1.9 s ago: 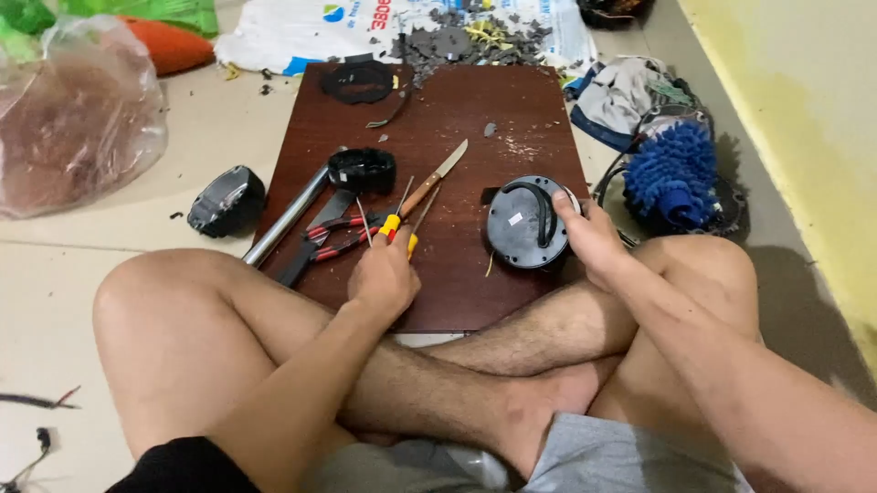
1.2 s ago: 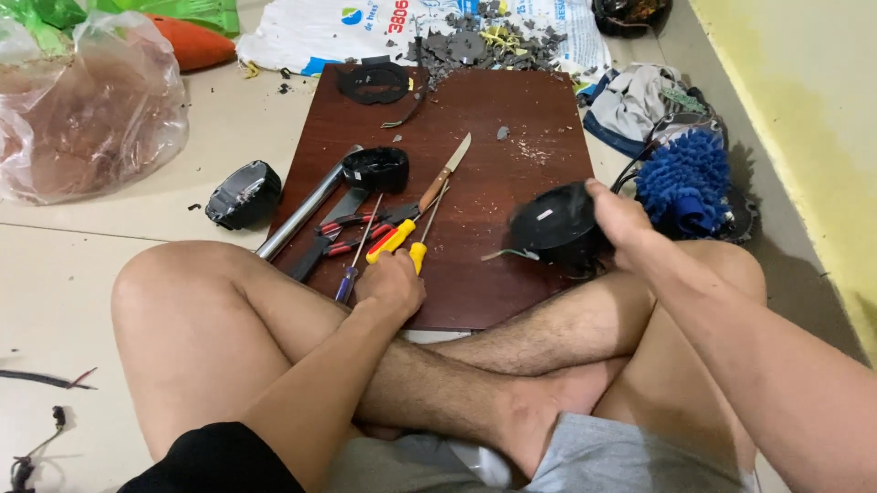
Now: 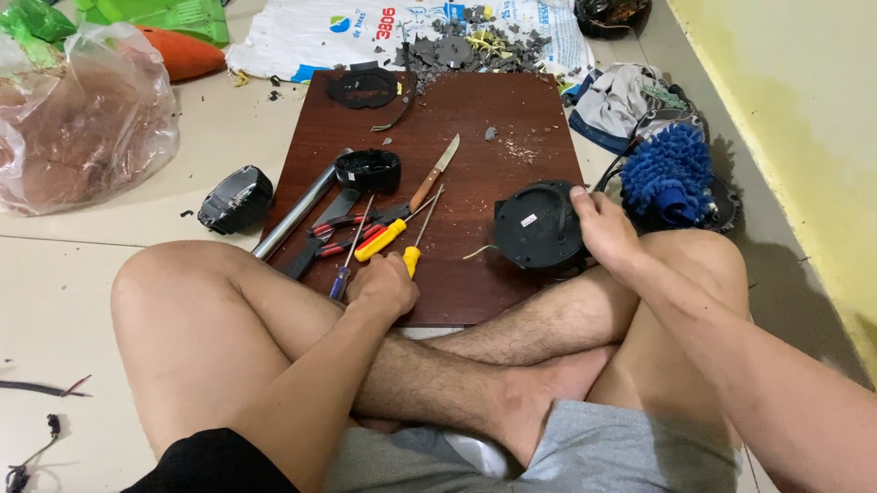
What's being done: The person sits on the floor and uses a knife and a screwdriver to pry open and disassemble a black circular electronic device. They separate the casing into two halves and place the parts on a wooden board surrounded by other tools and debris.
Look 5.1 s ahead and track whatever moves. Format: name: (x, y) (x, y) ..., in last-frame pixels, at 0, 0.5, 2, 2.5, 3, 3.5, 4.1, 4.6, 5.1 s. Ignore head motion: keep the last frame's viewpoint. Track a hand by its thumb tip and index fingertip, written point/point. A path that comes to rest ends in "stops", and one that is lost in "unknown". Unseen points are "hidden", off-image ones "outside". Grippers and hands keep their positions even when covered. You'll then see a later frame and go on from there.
black circular electronic device: (540, 226) (524, 240) (522, 239) (523, 240) (522, 239) (522, 238) (531, 237) stops
small wooden-handled knife: (434, 173) (434, 173) (411, 217) (427, 234) (412, 228) stops
large black-handled knife: (322, 230) (322, 230) (322, 230) (322, 230) (322, 230) (324, 193) (393, 251) (424, 263) (431, 265)
left hand: (402, 282)/(391, 269) (403, 279)/(393, 265) (415, 242)/(391, 233) (420, 262)/(420, 252) (370, 233)/(363, 223) (302, 226)/(284, 223) (382, 271)/(377, 282) (435, 263)/(416, 288) (441, 269)/(424, 289)
right hand: (570, 185)/(580, 198) (546, 202)/(558, 206) (543, 200)/(555, 204) (542, 200)/(547, 192) (540, 198)/(544, 192) (542, 197)/(542, 190) (543, 190)/(553, 189) (551, 186)/(565, 187) (551, 185)/(564, 189)

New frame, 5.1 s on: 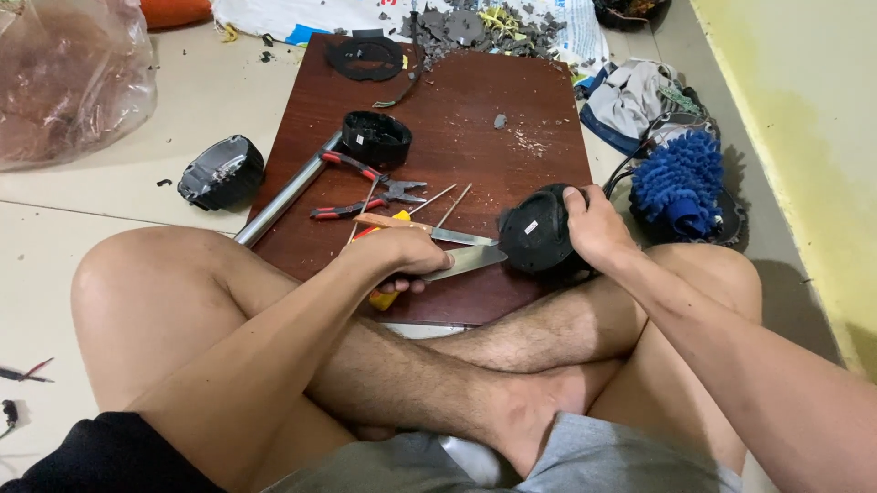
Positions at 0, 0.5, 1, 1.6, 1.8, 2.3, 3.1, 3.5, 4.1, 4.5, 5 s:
black circular electronic device: (541, 234) (535, 232) (562, 220) (562, 218) (565, 216) (560, 218) (556, 222) (571, 203) (549, 241) (551, 240) (534, 246)
large black-handled knife: (441, 264) (471, 198) (486, 227) (507, 194) (522, 195) (513, 220) (510, 233) (510, 211) (528, 196) (497, 221) (417, 256)
left hand: (447, 265)/(427, 285) (444, 260)/(435, 260) (474, 250)/(456, 275) (487, 239)/(480, 259) (501, 246)/(489, 265) (501, 247)/(496, 259) (495, 260)/(478, 281) (500, 235)/(487, 255) (476, 247)/(476, 238) (483, 224)/(478, 222) (439, 249)/(439, 250)
right hand: (569, 186)/(578, 190) (556, 184)/(565, 187) (597, 179)/(601, 185) (582, 183)/(602, 183) (579, 192)/(596, 178) (574, 196)/(586, 173) (568, 190)/(571, 178) (590, 169)/(589, 166) (554, 206)/(565, 193) (577, 191)/(571, 193) (513, 185)/(517, 192)

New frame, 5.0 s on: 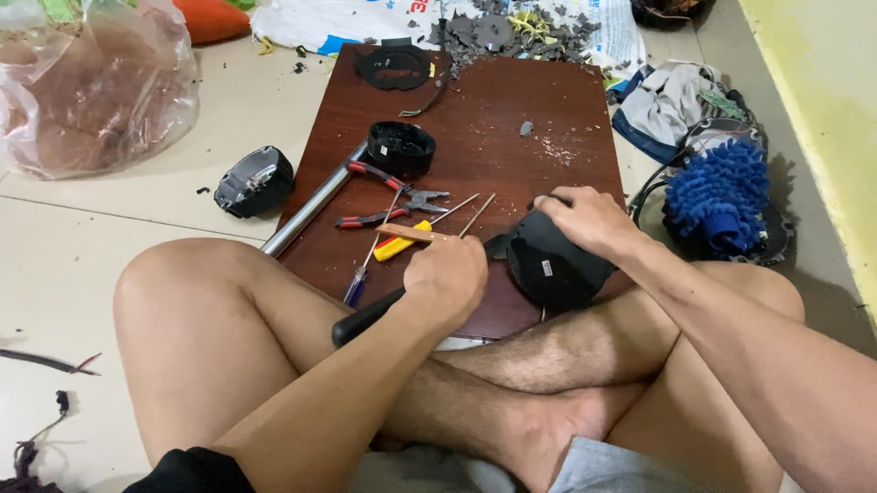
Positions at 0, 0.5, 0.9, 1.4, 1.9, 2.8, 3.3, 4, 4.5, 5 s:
black circular electronic device: (556, 260) (576, 254) (580, 250) (586, 252) (577, 251) (535, 276) (539, 274) (578, 262) (577, 260) (557, 251)
large black-handled knife: (418, 290) (449, 259) (454, 254) (438, 243) (483, 248) (370, 285) (377, 318) (455, 280) (467, 310) (456, 231)
rusty metal bracket: hidden hidden hidden hidden hidden (479, 284) (500, 279) (529, 273) (529, 245) (540, 243)
left hand: (459, 261)/(459, 261) (489, 251)/(480, 259) (484, 248)/(481, 253) (495, 245)/(478, 262) (497, 251)/(484, 279) (458, 263)/(434, 285) (454, 303)/(436, 318) (472, 283)/(449, 291) (475, 284)/(458, 273) (462, 265)/(440, 247)
right hand: (535, 199)/(540, 204) (555, 198)/(551, 203) (563, 190)/(559, 197) (562, 200)/(559, 202) (590, 161)/(633, 170) (535, 236)/(551, 237) (532, 230)/(539, 219) (577, 218)/(598, 219) (603, 206)/(617, 218) (539, 252)/(536, 219)

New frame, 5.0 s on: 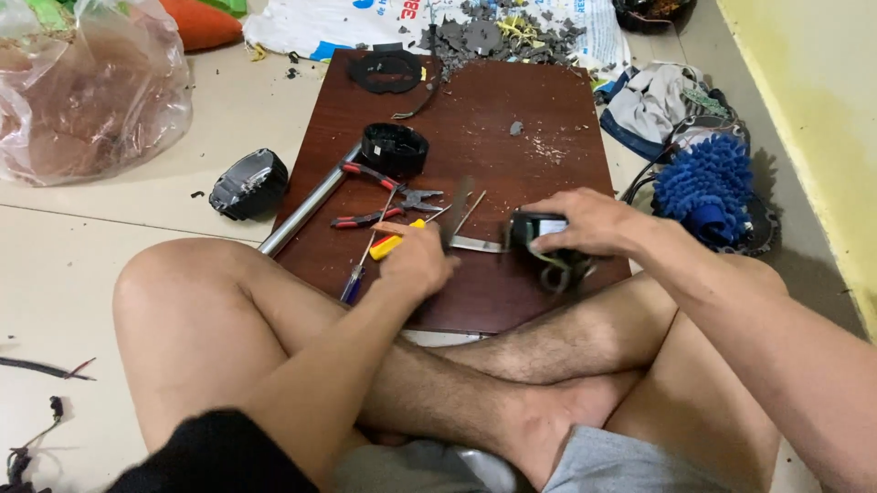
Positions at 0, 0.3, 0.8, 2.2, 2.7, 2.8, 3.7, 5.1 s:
black circular electronic device: (548, 244) (570, 202) (572, 214) (573, 239) stops
large black-handled knife: (449, 226) (399, 211) (376, 221) stops
large yellow and red screwdriver: (416, 279) (416, 279) (448, 266) (477, 350) (508, 352) (510, 359) (490, 371) (489, 380)
rusty metal bracket: (532, 239) (537, 238) (547, 236) (551, 254) (550, 255) (555, 257) (546, 260) (546, 263)
left hand: (456, 262)/(433, 245) (374, 231)/(355, 208) (450, 287)/(430, 279) (486, 352)/(475, 337) (525, 340)/(507, 355) (521, 307)/(529, 332) (506, 353)/(480, 355) (530, 365)/(486, 369)
right hand: (531, 246)/(527, 214) (584, 230)/(566, 221) (594, 177)/(625, 191) (613, 199)/(607, 219) (608, 203)/(606, 226) stops

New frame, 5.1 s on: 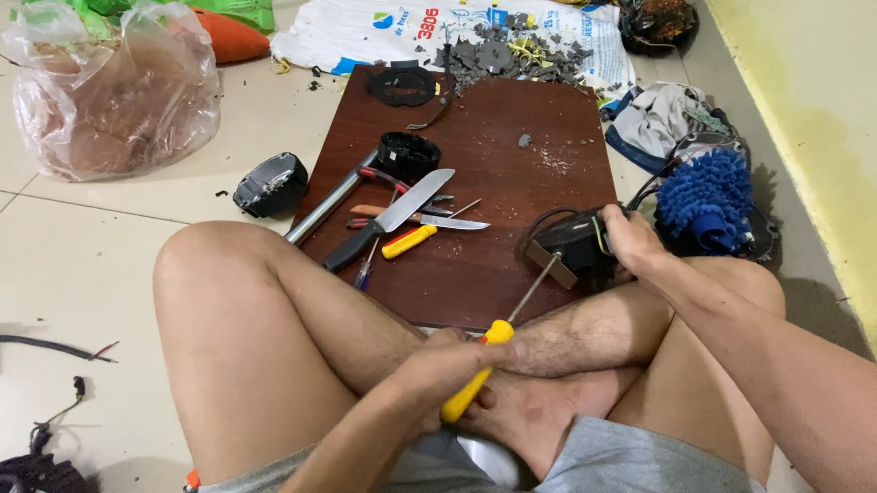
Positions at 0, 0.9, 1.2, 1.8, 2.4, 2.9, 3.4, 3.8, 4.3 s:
large yellow and red screwdriver: (495, 338) (488, 361) (483, 333) (492, 345) (498, 360) (498, 371) (493, 359) (494, 360) (489, 365)
left hand: (533, 348)/(491, 356) (516, 321)/(499, 358) (493, 347)/(471, 355) (493, 324)/(497, 358) (508, 329)/(496, 348) (535, 323)/(497, 344) (524, 351)/(488, 348) (527, 312)/(501, 358) (534, 350)/(495, 351)

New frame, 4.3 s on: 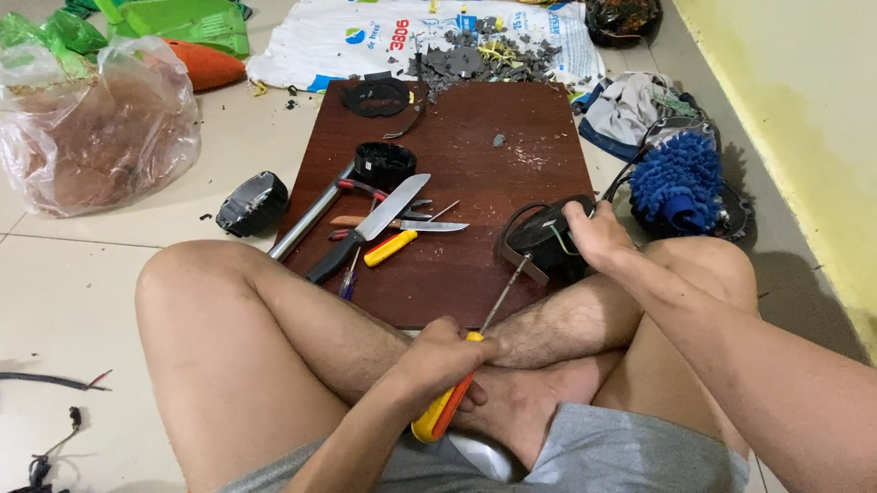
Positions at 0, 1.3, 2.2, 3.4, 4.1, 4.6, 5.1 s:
large yellow and red screwdriver: (466, 360) (421, 236) (418, 265) stops
rusty metal bracket: (523, 264) (523, 260) hidden hidden (524, 276) (265, 189) (236, 214)
left hand: (510, 342)/(475, 346) (426, 267)/(414, 253) (532, 252)/(538, 273) (522, 266)/(524, 275) (503, 273)/(496, 272) (268, 194)/(272, 195) (306, 217)/(293, 217)

